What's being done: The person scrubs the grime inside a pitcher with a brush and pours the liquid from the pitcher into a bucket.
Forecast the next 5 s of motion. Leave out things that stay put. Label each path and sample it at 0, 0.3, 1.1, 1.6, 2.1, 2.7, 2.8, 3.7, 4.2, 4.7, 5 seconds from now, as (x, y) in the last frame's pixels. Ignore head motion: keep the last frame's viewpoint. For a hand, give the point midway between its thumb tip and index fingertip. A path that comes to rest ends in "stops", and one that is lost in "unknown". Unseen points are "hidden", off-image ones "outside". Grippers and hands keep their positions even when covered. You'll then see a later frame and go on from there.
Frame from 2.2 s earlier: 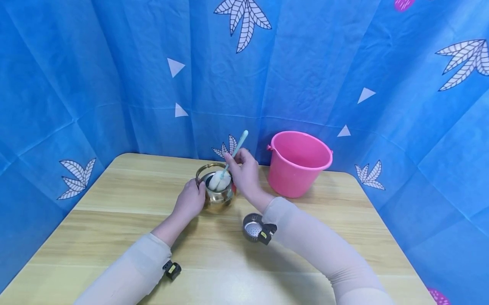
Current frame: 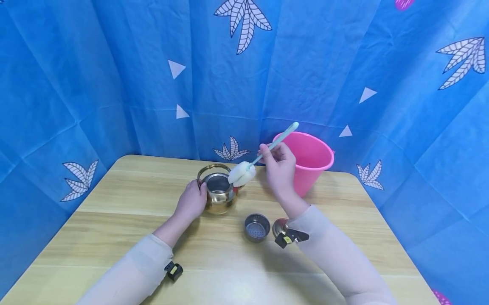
white sponge brush with pale green handle: (258, 159) (268, 158) (297, 156) (312, 159) (327, 162) (338, 169) (339, 169) (340, 180) (338, 185) (336, 189) (335, 193)
right hand: (260, 146) (273, 144) (303, 142) (320, 145) (335, 148) (348, 156) (349, 157) (350, 169) (348, 175) (343, 178) (342, 181)

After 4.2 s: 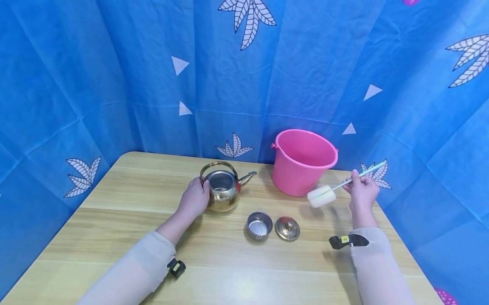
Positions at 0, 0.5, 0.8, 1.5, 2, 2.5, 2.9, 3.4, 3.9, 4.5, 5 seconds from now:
white sponge brush with pale green handle: (342, 185) (339, 188) (338, 192) (336, 200) (335, 203) (334, 204) stops
right hand: (352, 174) (347, 178) (346, 181) (341, 190) (338, 193) (337, 196) (335, 199) (334, 198) (334, 199) (341, 195) (343, 192)

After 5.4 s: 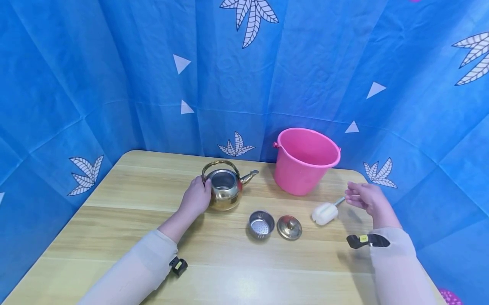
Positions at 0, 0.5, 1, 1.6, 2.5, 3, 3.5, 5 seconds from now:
right hand: (344, 185) (335, 181) (324, 180) (317, 178) (298, 177) (286, 177) (276, 175) (255, 175)

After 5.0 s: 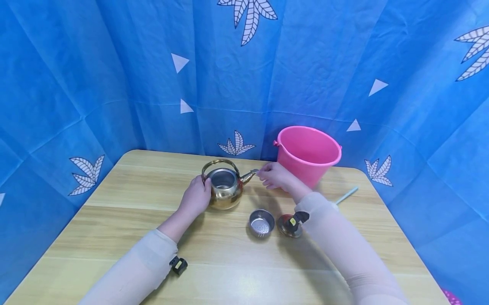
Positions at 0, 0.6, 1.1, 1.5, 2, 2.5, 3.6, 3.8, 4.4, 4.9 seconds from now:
gold metal teapot pitcher: (225, 188) (225, 188) (225, 188) (225, 189) (226, 189) (226, 189) (228, 191) (229, 192) (234, 188) (242, 180)
left hand: (203, 179) (203, 178) (203, 178) (204, 178) (204, 178) (206, 181) (210, 183) (210, 181) (215, 177) (224, 170)
right hand: (255, 174) (249, 175) (245, 178) (243, 180) (242, 180) (242, 180) (245, 182) (246, 182) (253, 178) (260, 171)

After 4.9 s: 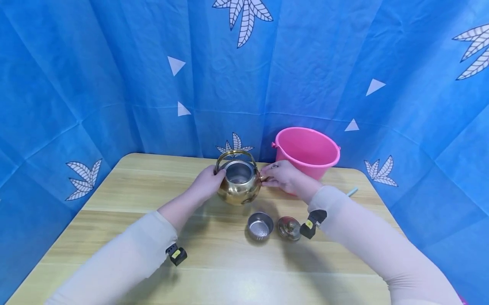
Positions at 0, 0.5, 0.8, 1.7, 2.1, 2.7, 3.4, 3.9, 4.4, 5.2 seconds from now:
gold metal teapot pitcher: (239, 182) (249, 169) (255, 160) (273, 137) (280, 131) (291, 127) (299, 126) (301, 129) (302, 131) (305, 129)
left hand: (221, 172) (232, 157) (238, 147) (257, 123) (264, 117) (274, 113) (281, 116) (285, 119) (284, 123) (287, 126)
right hand: (258, 174) (269, 161) (276, 152) (294, 129) (302, 123) (312, 120) (320, 121) (323, 124) stops

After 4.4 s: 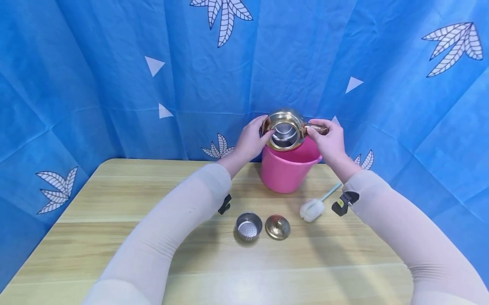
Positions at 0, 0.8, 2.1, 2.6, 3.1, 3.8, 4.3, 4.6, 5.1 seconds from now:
gold metal teapot pitcher: (285, 130) (288, 128) (291, 126) (292, 126) (292, 126) (293, 125) (294, 124) stops

